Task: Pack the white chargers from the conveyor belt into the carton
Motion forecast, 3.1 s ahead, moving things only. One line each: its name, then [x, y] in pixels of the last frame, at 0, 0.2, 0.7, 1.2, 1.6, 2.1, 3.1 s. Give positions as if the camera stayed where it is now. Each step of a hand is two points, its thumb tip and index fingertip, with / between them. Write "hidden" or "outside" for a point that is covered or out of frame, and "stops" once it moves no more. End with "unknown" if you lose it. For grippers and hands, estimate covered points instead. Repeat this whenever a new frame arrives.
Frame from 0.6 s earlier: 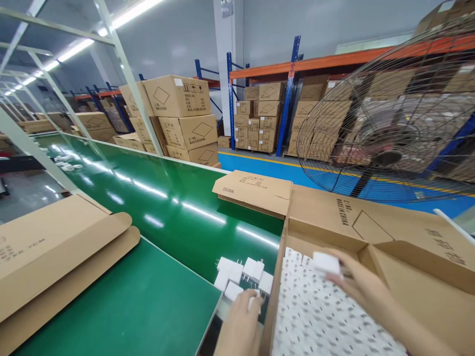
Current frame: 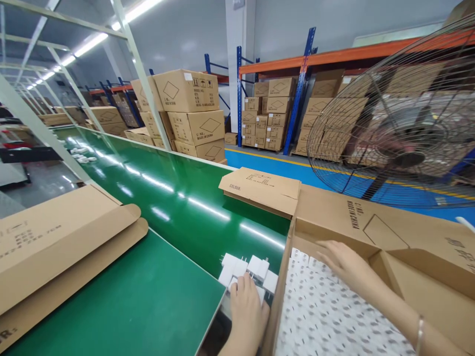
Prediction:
pair of white chargers: [236, 287] [250, 286] [240, 297] [285, 310] [367, 277] hidden hidden
white charger: [258, 267] [258, 267] [273, 290] [333, 303] [382, 283] hidden hidden
white charger: hidden hidden [260, 267] [260, 267] [260, 267] [268, 261] [245, 266]
left hand: [259, 300]/[256, 283] [251, 292]/[247, 278] [237, 290]/[238, 283] [281, 296]/[283, 291] [365, 288]/[365, 270] [269, 256]/[264, 249] [243, 259]/[248, 257]
right hand: [317, 254]/[312, 248] [277, 268]/[266, 263] [284, 290]/[273, 282] [343, 301]/[326, 284] [366, 265]/[371, 281] [341, 259]/[338, 265] [287, 282]/[274, 269]

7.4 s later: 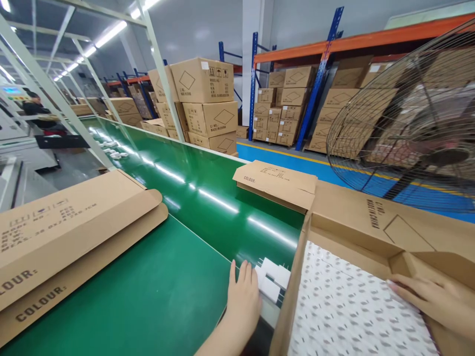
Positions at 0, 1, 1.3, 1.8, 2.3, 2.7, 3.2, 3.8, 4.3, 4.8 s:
bunch of white chargers: [271, 280] [272, 276] [272, 277] [271, 273] [272, 267] [271, 267] [270, 264] [270, 265] [263, 252] [251, 244]
left hand: [260, 292]/[255, 271] [262, 285]/[260, 269] [274, 299]/[261, 270] [273, 297]/[263, 265] [267, 290]/[263, 257] [268, 291]/[263, 257] [266, 289]/[263, 255] [266, 289]/[262, 255] [259, 270]/[258, 250] [255, 263]/[256, 256]
right hand: [392, 286]/[387, 287] [291, 286]/[276, 267] [291, 291]/[276, 268] [285, 288]/[277, 267] [282, 284]/[278, 264] [282, 284]/[279, 264] [279, 280]/[277, 262] [280, 281]/[277, 263] [270, 264]/[264, 250] [259, 245]/[266, 241]

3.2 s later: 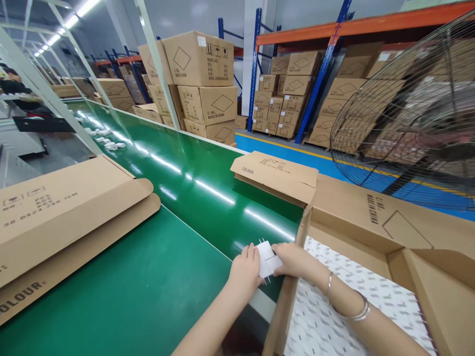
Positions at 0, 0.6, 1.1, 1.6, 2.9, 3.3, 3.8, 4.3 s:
bunch of white chargers: [267, 258] [267, 259] [260, 247] [248, 237] [258, 231] [257, 247] [254, 247] [272, 242]
left hand: [261, 284]/[259, 249] [262, 284]/[259, 249] [255, 264]/[255, 244] [251, 257]/[252, 250] [246, 245]/[243, 236] [252, 249]/[248, 232] [242, 230]/[246, 233] [240, 233]/[246, 235]
right hand: [276, 275]/[274, 257] [277, 276]/[274, 257] [267, 259]/[261, 244] [256, 239]/[263, 234] [265, 236]/[262, 225] [263, 263]/[255, 240] [252, 251]/[251, 241] [273, 228]/[263, 233]

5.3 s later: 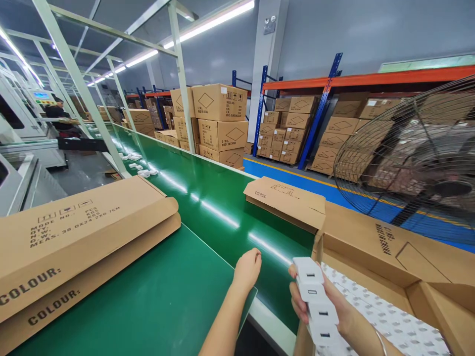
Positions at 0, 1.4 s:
right hand: [310, 261]/[292, 280] [332, 262]/[327, 254]

